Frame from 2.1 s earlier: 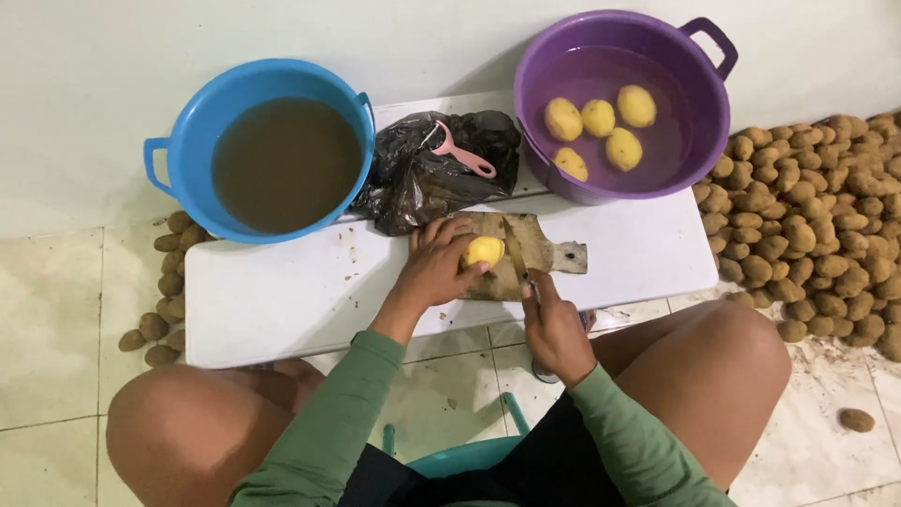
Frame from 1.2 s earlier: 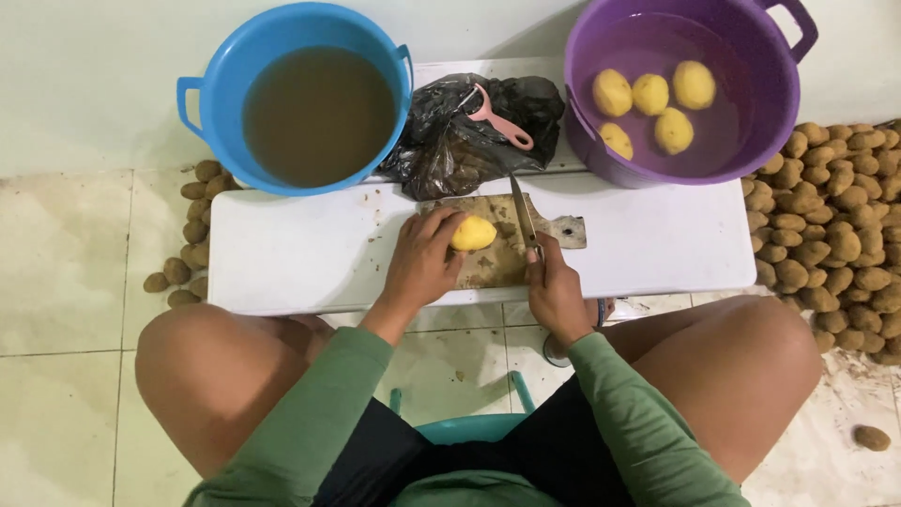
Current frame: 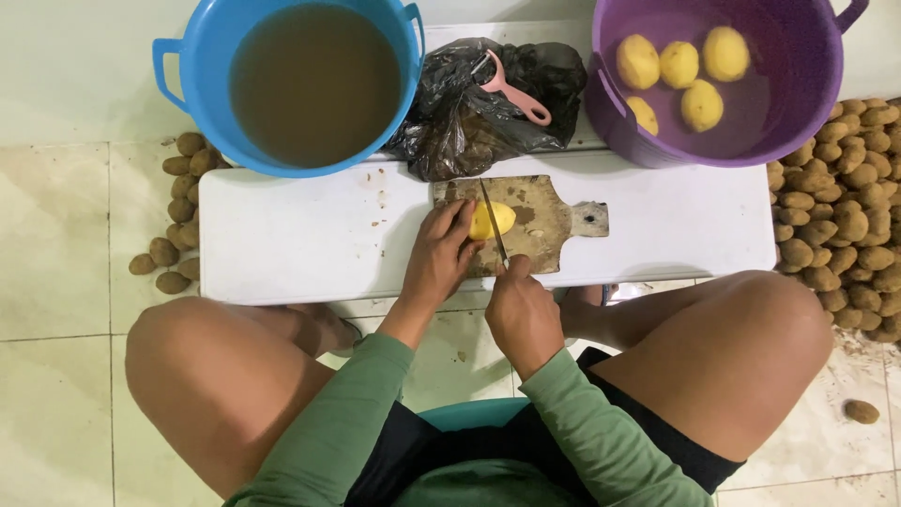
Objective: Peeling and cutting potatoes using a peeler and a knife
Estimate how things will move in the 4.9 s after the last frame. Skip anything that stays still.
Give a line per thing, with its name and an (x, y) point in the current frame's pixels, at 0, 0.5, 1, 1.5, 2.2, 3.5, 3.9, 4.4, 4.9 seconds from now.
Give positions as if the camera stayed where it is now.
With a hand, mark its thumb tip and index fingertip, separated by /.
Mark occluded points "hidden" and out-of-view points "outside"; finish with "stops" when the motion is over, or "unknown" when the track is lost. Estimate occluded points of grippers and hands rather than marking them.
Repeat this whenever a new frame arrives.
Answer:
kitchen knife: (496, 228) (493, 227) (493, 225) (492, 224) (561, 188) (530, 190) (530, 197) (526, 227) (520, 225)
peeled yellow potato: (490, 220) (489, 219) (490, 219) (491, 216) (541, 187) (512, 226) (508, 232) (508, 223) (512, 221)
peeled potato half: hidden hidden hidden hidden (479, 215) (474, 188) stops
left hand: (482, 242)/(472, 202) (479, 239)/(475, 202) (480, 238)/(475, 201) (482, 236)/(473, 199) (485, 233)/(474, 194) (479, 225)/(482, 191) (506, 249)/(497, 220) (509, 237)/(505, 208) (509, 235)/(501, 208)
right hand: (499, 271)/(512, 277) (492, 271)/(506, 281) (494, 265)/(506, 279) (490, 263)/(500, 274) (536, 225)/(571, 204) (509, 223)/(529, 244) (516, 220)/(531, 234) (534, 268)/(537, 247) (527, 270)/(534, 250)

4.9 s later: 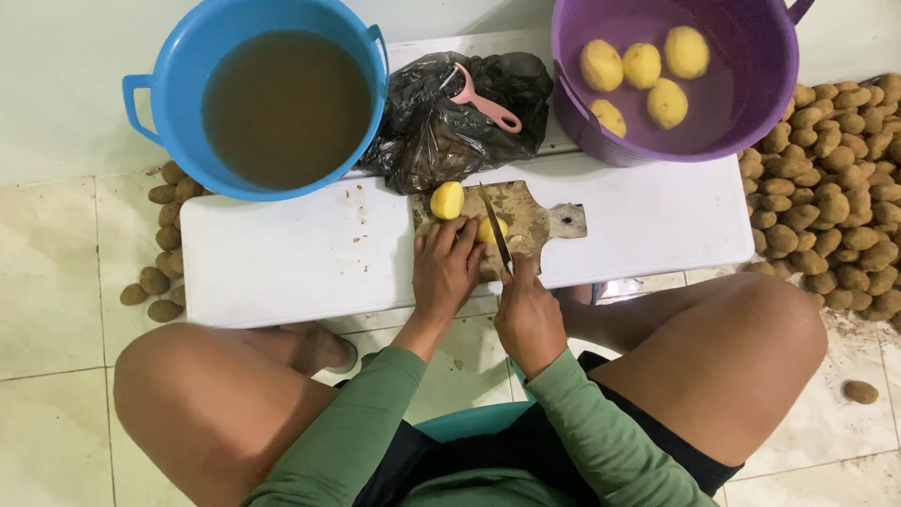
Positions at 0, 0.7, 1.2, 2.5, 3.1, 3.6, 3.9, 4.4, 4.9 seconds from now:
kitchen knife: (497, 232) (499, 232) (497, 234) (491, 235) (491, 237) (506, 277) (518, 278) (516, 260) (532, 248)
peeled yellow potato: (490, 230) (491, 228) (493, 228) (491, 228) (494, 228) (491, 230) (477, 238) (462, 242) (466, 242)
left hand: (487, 243)/(478, 217) (486, 240)/(478, 219) (487, 241)/(477, 222) (485, 238)/(481, 219) (493, 241)/(486, 215) (485, 242)/(482, 216) (482, 257)/(481, 226) (459, 251)/(464, 228) (466, 254)/(464, 232)
right hand: (507, 277)/(514, 256) (507, 279)/(518, 266) (500, 279)/(513, 271) (492, 277)/(504, 284) (490, 276)/(505, 280) (512, 331)/(525, 333) (533, 308)/(544, 322) (533, 292)/(542, 302) (542, 283)/(551, 287)

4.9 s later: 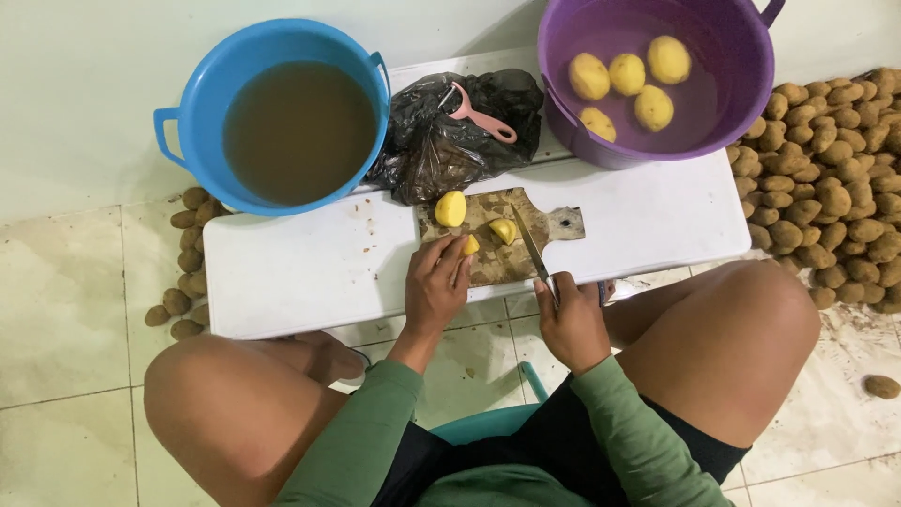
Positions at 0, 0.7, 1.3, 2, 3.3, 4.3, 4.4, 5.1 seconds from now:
kitchen knife: (532, 249) (520, 234) (509, 216) (493, 255) stops
right hand: (543, 282)/(553, 286) (521, 269)/(529, 266) (511, 243)/(520, 235) (508, 297)/(507, 270) (506, 305)/(506, 275) (506, 306)/(505, 272) stops

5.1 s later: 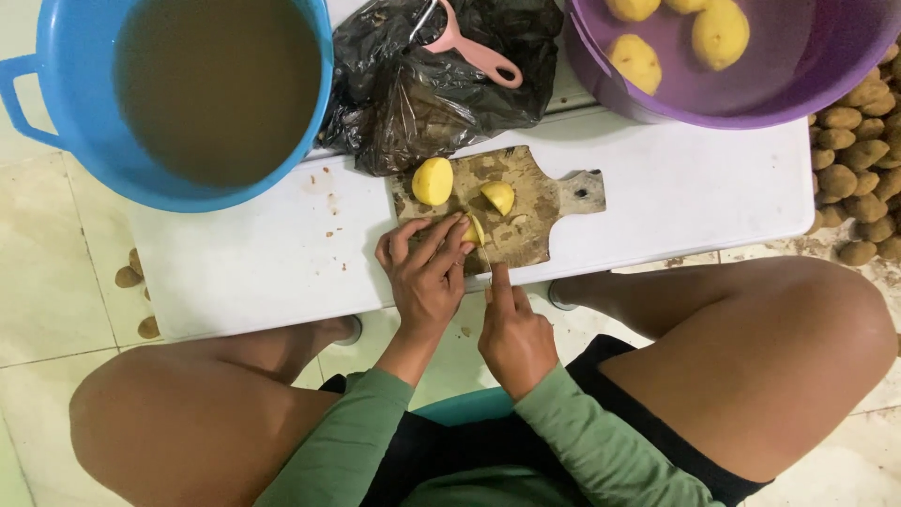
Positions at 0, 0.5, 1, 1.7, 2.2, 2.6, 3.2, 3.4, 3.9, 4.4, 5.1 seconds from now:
kitchen knife: (483, 245) (488, 249) (485, 236) (482, 237) (481, 236) (480, 235) (478, 226) (489, 250) (480, 241) (480, 241) (473, 215)
right hand: (496, 305)/(497, 257) (505, 313)/(510, 275) (503, 303)/(503, 260) (499, 305)/(498, 262) (500, 304)/(497, 260) (495, 301)/(497, 256) (496, 294)/(499, 250) (505, 317)/(510, 275) (501, 308)/(500, 264) (497, 306)/(498, 261) (485, 288)/(491, 243)

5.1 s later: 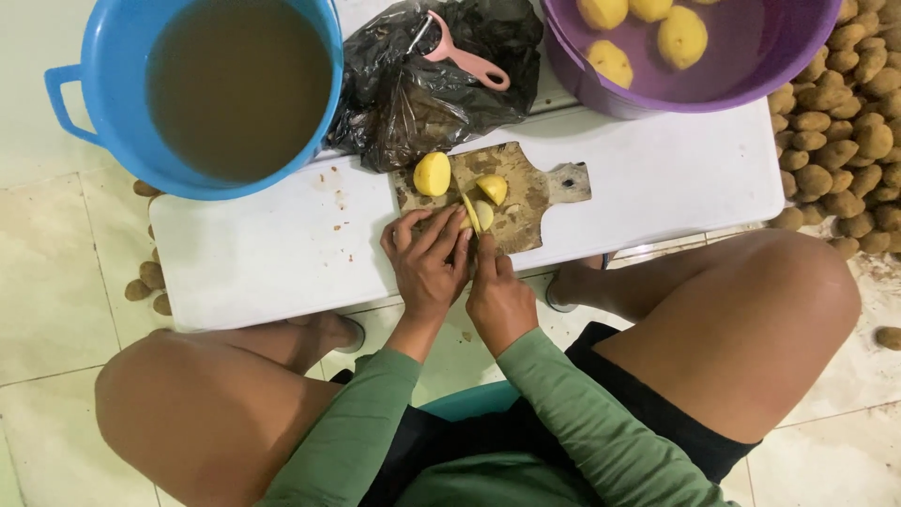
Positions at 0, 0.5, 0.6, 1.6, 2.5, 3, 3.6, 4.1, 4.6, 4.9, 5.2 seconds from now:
kitchen knife: (469, 208) (484, 241) (491, 232) (477, 230) (476, 222) (479, 226) (473, 227) (465, 215) (475, 222) (486, 223) (487, 225)
right hand: (482, 277)/(486, 234) (502, 297)/(507, 262) (507, 295)/(511, 256) (495, 295)/(494, 248) (491, 284)/(495, 242) (497, 289)/(499, 243) (489, 292)/(490, 244) (483, 280)/(484, 236) (491, 294)/(496, 250) (501, 284)/(507, 243) (500, 286)/(503, 243)

